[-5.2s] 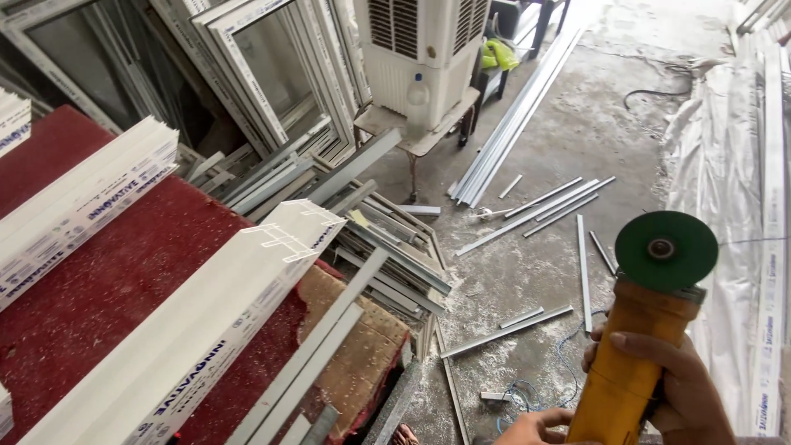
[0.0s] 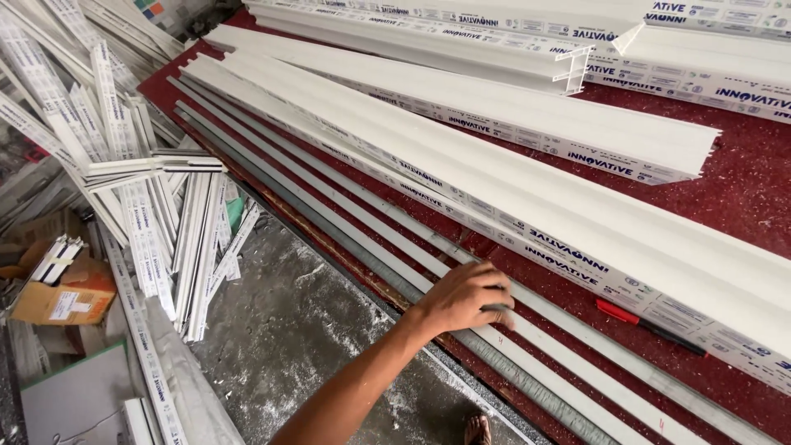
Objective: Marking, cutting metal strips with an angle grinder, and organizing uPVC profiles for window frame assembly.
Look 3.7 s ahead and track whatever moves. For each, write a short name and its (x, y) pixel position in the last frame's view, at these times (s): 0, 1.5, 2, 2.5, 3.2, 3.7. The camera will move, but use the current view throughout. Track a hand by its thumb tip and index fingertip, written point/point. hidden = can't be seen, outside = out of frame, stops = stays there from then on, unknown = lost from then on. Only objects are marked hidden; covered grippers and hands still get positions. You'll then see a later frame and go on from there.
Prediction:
long light grey metal strip: (435, 267) (426, 248) (436, 249) (488, 279) (510, 296) (507, 296)
left hand: (506, 321)/(508, 302) (475, 296)/(491, 283) (479, 288)/(494, 281) (482, 275)/(496, 270) (460, 271)/(486, 266) (485, 316)/(496, 300)

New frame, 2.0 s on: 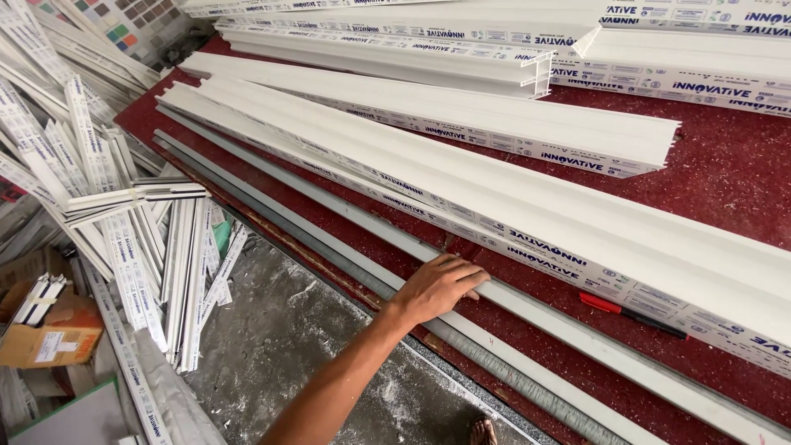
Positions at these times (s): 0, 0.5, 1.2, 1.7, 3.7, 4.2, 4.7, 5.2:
long light grey metal strip: (426, 252) (478, 278) (495, 290) (494, 290) (457, 267) stops
dark grey galvanized metal strip: (381, 289) (381, 289) (381, 289) (381, 289) (405, 293) (409, 281) (429, 285) (468, 293)
left hand: (470, 285)/(484, 277) (472, 272)/(485, 266) (450, 270)/(475, 263) (477, 310)/(486, 294) (445, 326)/(443, 304) (454, 321)/(455, 299) (458, 310)/(459, 290) (461, 308)/(462, 282)

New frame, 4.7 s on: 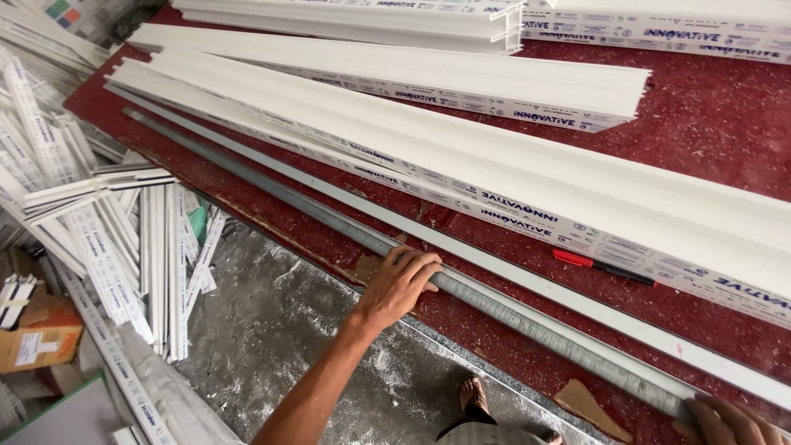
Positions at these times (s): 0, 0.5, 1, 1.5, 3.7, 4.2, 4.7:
long light grey metal strip: (433, 237) (433, 237) (433, 237) (433, 237) (433, 237) (433, 237) (389, 215)
dark grey galvanized metal strip: (408, 265) (436, 271) (458, 274) (459, 274) (345, 229) (362, 215) (375, 210)
left hand: (438, 285)/(438, 266) (441, 283)/(441, 258) (441, 282)/(441, 255) (439, 286)/(441, 256) (297, 202)/(319, 200) (306, 179)/(327, 190) (332, 183)/(339, 207)
right hand: (676, 423)/(695, 405) (688, 427)/(705, 390) outside outside unknown

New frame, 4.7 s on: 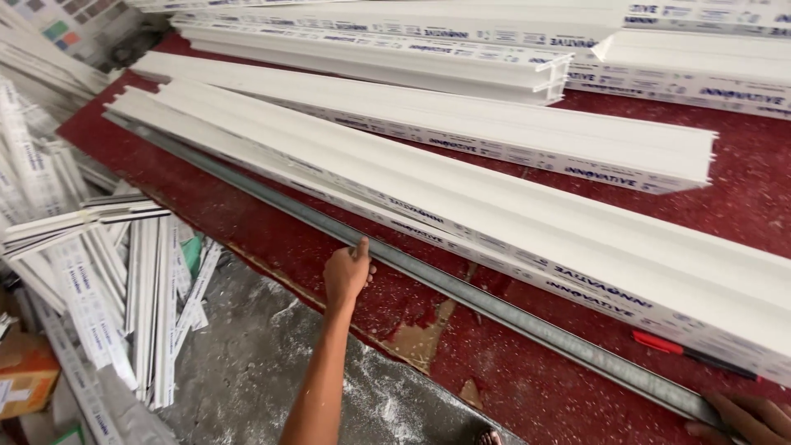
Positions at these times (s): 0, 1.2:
long light grey metal strip: (414, 266) (503, 424)
dark grey galvanized metal strip: (408, 267) (471, 401)
left hand: (365, 240)/(371, 264) outside
right hand: (692, 426)/(711, 395) outside

